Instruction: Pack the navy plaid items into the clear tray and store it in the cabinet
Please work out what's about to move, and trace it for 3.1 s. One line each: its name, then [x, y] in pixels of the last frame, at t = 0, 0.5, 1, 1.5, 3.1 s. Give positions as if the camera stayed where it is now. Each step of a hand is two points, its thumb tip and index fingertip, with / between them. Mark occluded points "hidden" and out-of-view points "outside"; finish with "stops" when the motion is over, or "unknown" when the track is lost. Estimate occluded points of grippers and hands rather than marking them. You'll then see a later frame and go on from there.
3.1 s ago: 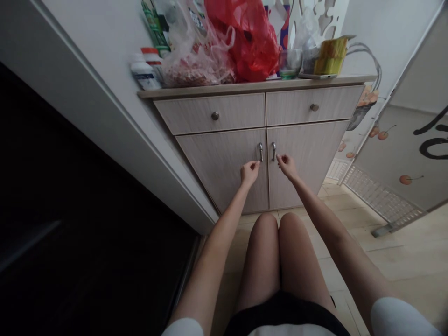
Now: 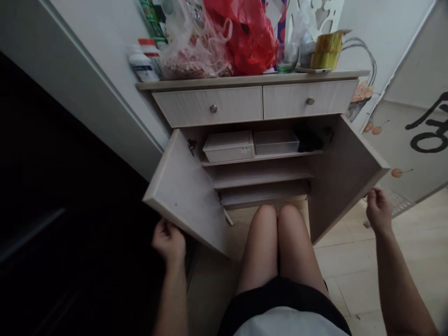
light wood cabinet door: hidden [166, 199] [157, 196] stops
light wood cabinet door: [343, 175] [364, 174] [364, 170] stops
clear plastic tray: [276, 142] [276, 142] [276, 142] [275, 142] [274, 196]
right hand: [369, 190]/[364, 192] [399, 186]/[390, 186] [303, 148]/[301, 146] [296, 141]/[295, 144] [305, 205]/[304, 209]

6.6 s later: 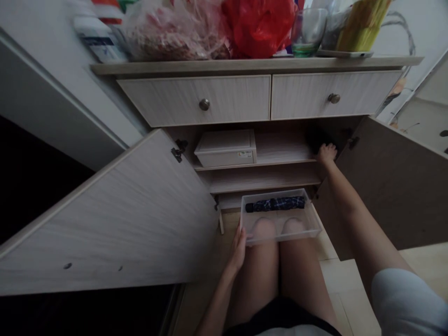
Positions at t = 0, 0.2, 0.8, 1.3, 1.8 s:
navy plaid folded umbrella: [316, 141] [314, 145] [290, 180] [278, 221] [276, 215]
right hand: [315, 154]/[323, 149] [314, 156]/[324, 149] [313, 188]/[315, 180] [303, 221]/[296, 214] [299, 220]/[295, 214]

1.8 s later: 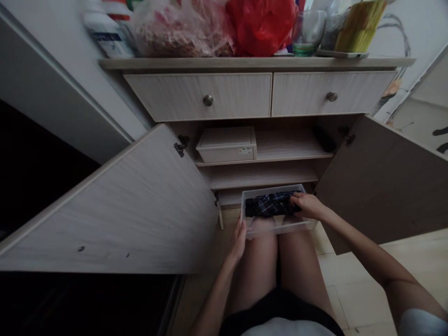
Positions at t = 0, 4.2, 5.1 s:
clear plastic tray: [277, 211] [283, 210] [310, 186]
white box sleeve: [227, 145] [230, 150] [231, 185]
navy plaid folded umbrella: [273, 197] [279, 197] [310, 173]
navy plaid folded umbrella: [275, 207] [281, 208] [311, 183]
navy plaid folded umbrella: [323, 138] [283, 221] [311, 195]
left hand: [244, 220]/[245, 213] [201, 150]/[201, 155] [189, 196]/[200, 191]
right hand: [297, 214]/[293, 207] [310, 200]/[300, 201] [341, 181]/[334, 185]

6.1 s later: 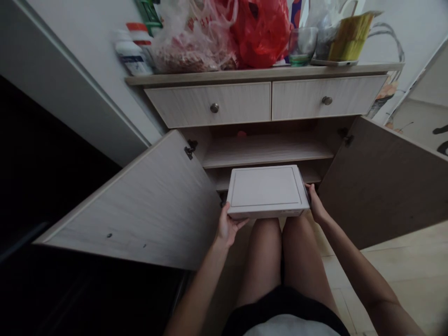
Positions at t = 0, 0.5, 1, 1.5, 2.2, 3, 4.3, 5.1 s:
light wood cabinet door: [382, 181] [382, 181] [382, 181] [382, 181] [382, 181] [382, 181] [382, 181] [364, 182]
white box sleeve: [267, 190] [272, 184] [273, 158] [272, 152] [269, 147] [268, 140] stops
left hand: [229, 203]/[235, 199] [248, 205]/[244, 200] [253, 170]/[249, 169] [253, 163]/[245, 158] [260, 164]/[258, 152] [261, 151]/[260, 140] [257, 145]/[257, 137] [93, 236]/[106, 222]

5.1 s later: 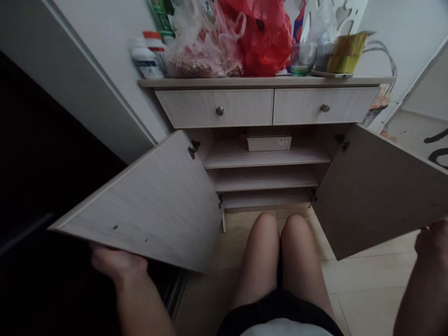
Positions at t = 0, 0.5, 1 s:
light wood cabinet door: [158, 205] [195, 200] [225, 180]
light wood cabinet door: [360, 186] [352, 187] [323, 165]
left hand: [101, 226]/[113, 214] [174, 229]/[174, 223] [243, 192]/[242, 190]

